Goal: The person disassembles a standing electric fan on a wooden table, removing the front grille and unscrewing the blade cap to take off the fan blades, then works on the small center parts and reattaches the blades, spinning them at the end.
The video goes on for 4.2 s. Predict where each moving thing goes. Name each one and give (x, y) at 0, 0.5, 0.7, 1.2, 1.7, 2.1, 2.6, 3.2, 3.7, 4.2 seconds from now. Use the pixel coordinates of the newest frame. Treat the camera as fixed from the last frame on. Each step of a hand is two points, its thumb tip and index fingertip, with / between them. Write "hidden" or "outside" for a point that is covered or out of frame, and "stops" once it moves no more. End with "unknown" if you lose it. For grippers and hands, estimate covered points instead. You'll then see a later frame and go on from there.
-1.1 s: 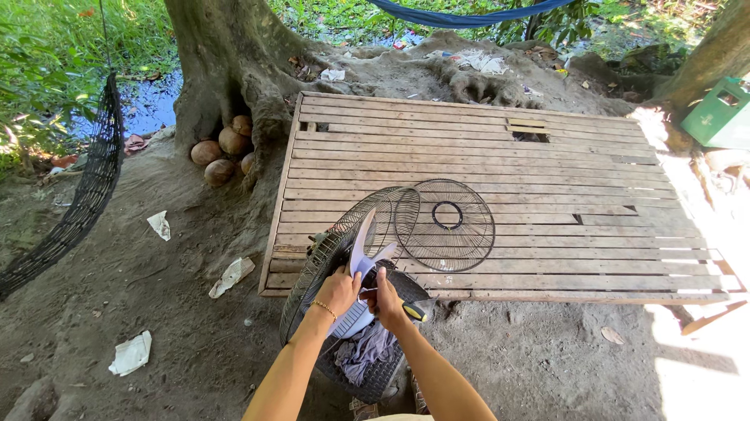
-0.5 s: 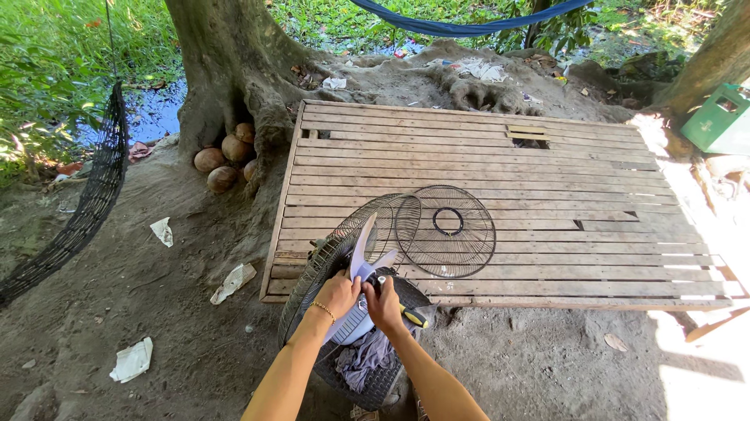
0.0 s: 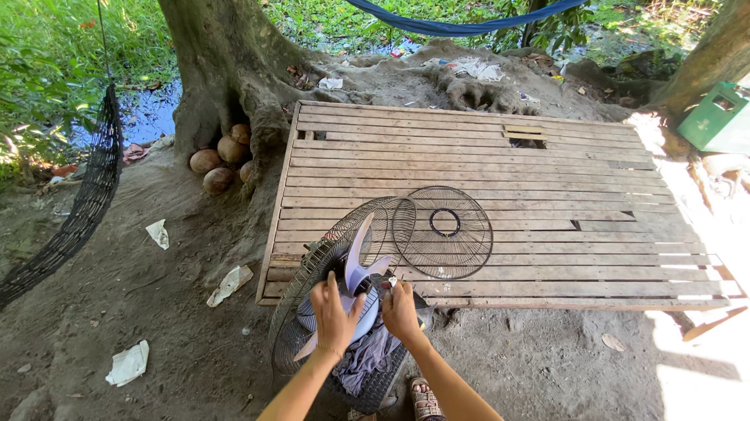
small white plastic part: (393, 282) (323, 290) (339, 286) (343, 295) (346, 288) (346, 289) stops
left hand: (363, 296)/(337, 276) (337, 289)/(332, 291) (353, 282)/(339, 275) (347, 288)/(340, 276) (350, 283)/(343, 270) (350, 281)/(341, 275) (349, 284)/(338, 279) stops
right hand: (385, 288)/(384, 279) (382, 280)/(383, 282) (370, 268)/(355, 286) (362, 269)/(353, 279) (350, 292)/(358, 268) (370, 263)/(361, 282) (354, 280)/(364, 275) (381, 269)/(358, 292) (371, 263)/(355, 283) (362, 273)/(368, 282)

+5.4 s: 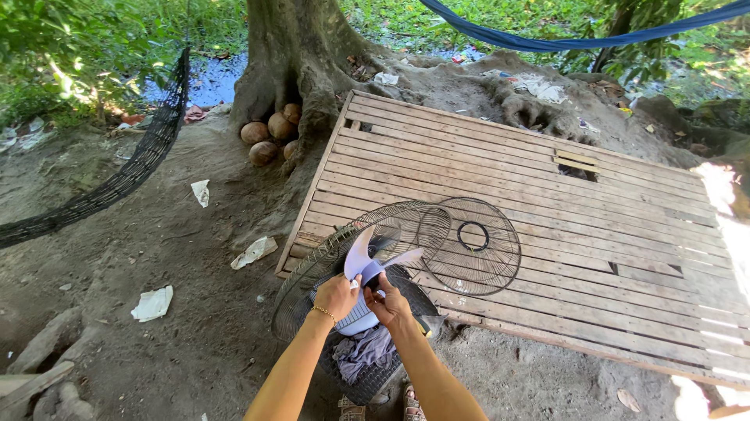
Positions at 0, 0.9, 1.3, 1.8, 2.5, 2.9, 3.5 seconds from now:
small white plastic part: (356, 281) (353, 284) (341, 295) (338, 297) (347, 322) (291, 350) (303, 352)
left hand: (359, 276)/(350, 285) (363, 284)/(350, 270) (341, 298)/(333, 257) (344, 280)/(323, 270) (357, 301)/(349, 292) (297, 326)/(287, 341) (311, 331)/(310, 345)
right hand: (380, 262)/(371, 271) (377, 305)/(391, 266) (389, 277)/(391, 242) (393, 265)/(392, 242) (373, 289)/(389, 262) (396, 257)/(394, 229) (399, 280)/(402, 283)

